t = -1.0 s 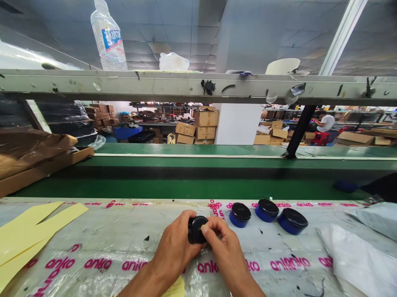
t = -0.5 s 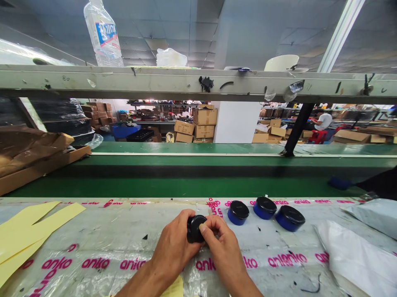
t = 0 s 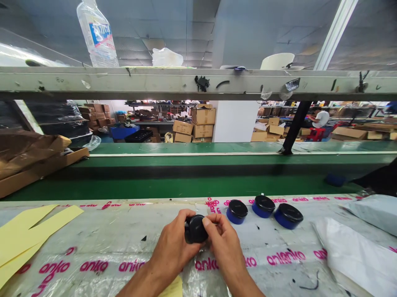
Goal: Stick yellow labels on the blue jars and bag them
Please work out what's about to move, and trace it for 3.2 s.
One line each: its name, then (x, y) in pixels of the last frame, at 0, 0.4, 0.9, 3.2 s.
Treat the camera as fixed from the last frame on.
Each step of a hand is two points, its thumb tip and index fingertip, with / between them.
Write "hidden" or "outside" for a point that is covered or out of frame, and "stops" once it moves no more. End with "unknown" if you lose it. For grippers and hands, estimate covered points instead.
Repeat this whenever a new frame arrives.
blue jar with black lid: (196, 229) (199, 230) (200, 225) (212, 224)
yellow label backing strip: (174, 288) (174, 288) (174, 288) (170, 234)
left hand: (201, 239)/(196, 218) (204, 244)/(199, 221) (199, 234)/(198, 216) (172, 207)/(168, 207)
right hand: (204, 221)/(205, 221) (204, 219)/(204, 224) (201, 235)/(202, 209) (217, 237)/(214, 210)

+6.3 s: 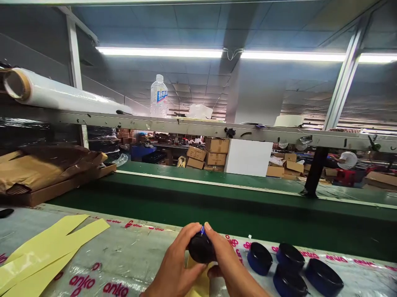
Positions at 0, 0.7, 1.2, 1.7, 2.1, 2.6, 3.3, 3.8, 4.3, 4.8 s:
blue jar with black lid: (202, 247) (190, 236) (182, 246) (188, 250) (188, 250) (188, 250) (183, 249) (194, 248) (199, 251) (202, 250)
yellow label backing strip: (199, 283) (199, 283) (200, 280) (198, 277) (206, 284) (172, 263) (160, 270) stops
left hand: (197, 264)/(203, 229) (195, 245)/(189, 221) (186, 248)/(181, 229) (199, 249)/(201, 259) (204, 257)/(206, 269) (174, 231)/(171, 244) (178, 265)/(182, 231) (193, 257)/(190, 235) (199, 259)/(195, 235) (205, 259)/(199, 238)
right hand: (205, 222)/(198, 238) (212, 229)/(207, 245) (215, 261)/(211, 258) (212, 248)/(208, 244) (211, 253)/(210, 260) (219, 238)/(219, 250) (213, 247)/(212, 257) (211, 246)/(211, 262) (207, 250)/(209, 266) (208, 248)/(212, 266)

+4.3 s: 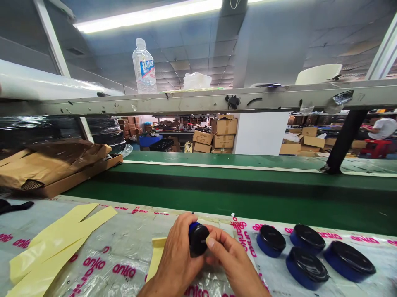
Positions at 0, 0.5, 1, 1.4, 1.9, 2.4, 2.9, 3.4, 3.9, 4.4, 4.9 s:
left hand: (201, 244)/(196, 221) (207, 244)/(200, 223) (208, 246)/(202, 224) (207, 247)/(202, 225) (208, 248)/(203, 226) stops

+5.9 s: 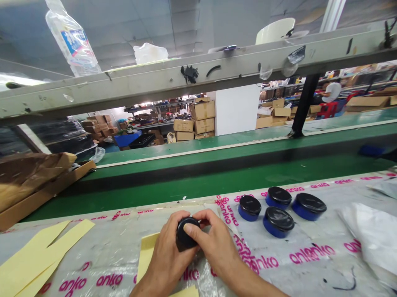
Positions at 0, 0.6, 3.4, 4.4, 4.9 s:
blue jar with black lid: (187, 233) (188, 230) (339, 236) stops
small clear plastic bag: hidden hidden outside (364, 214) (322, 202)
right hand: (190, 225)/(192, 221) (196, 215)/(188, 216) outside outside/(387, 211) (352, 215)/(347, 224)

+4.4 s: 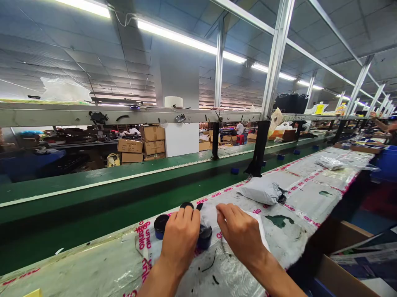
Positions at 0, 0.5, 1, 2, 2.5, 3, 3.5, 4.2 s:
blue jar with black lid: (204, 237) (204, 237) (204, 237) (205, 233) (208, 230) (209, 231) (216, 217) (213, 199)
small clear plastic bag: (209, 216) (204, 212) (206, 222) (204, 224) (209, 227) (211, 229) (217, 214) (213, 195)
left hand: (190, 219)/(196, 220) (190, 218)/(193, 219) (191, 232)/(194, 235) (195, 239)/(200, 242) (193, 222)/(197, 228) (201, 219)/(202, 217) (189, 235)/(191, 231) (186, 242)/(189, 239)
right hand: (221, 210)/(216, 212) (216, 218)/(214, 224) (218, 236)/(215, 242) (215, 238)/(213, 244) (220, 210)/(214, 214) (214, 232)/(214, 209) (224, 204)/(221, 207) (226, 199)/(225, 197)

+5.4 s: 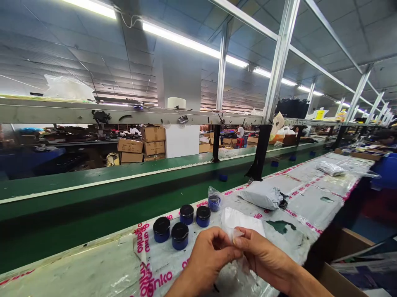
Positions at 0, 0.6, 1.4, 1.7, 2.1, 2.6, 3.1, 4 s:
blue jar with black lid: (203, 216) (203, 216) (203, 216) (203, 216) (203, 216) (203, 216) (203, 216) (214, 220)
small clear plastic bag: (238, 246) (224, 243) (202, 195) (205, 202) (203, 198) (209, 210) (211, 219) (212, 217)
left hand: (244, 252)/(232, 247) (230, 251)/(219, 250) (192, 200)/(193, 200) (197, 207)/(195, 206) (196, 205)/(194, 203) (197, 211)/(198, 212) (201, 220)/(201, 223) (205, 236)/(202, 236)
right hand: (234, 239)/(238, 243) (219, 238)/(224, 245) (213, 195)/(211, 198) (217, 205)/(214, 208) (216, 202)/(211, 202) (219, 212)/(217, 215) (225, 221)/(221, 225) (220, 239)/(220, 242)

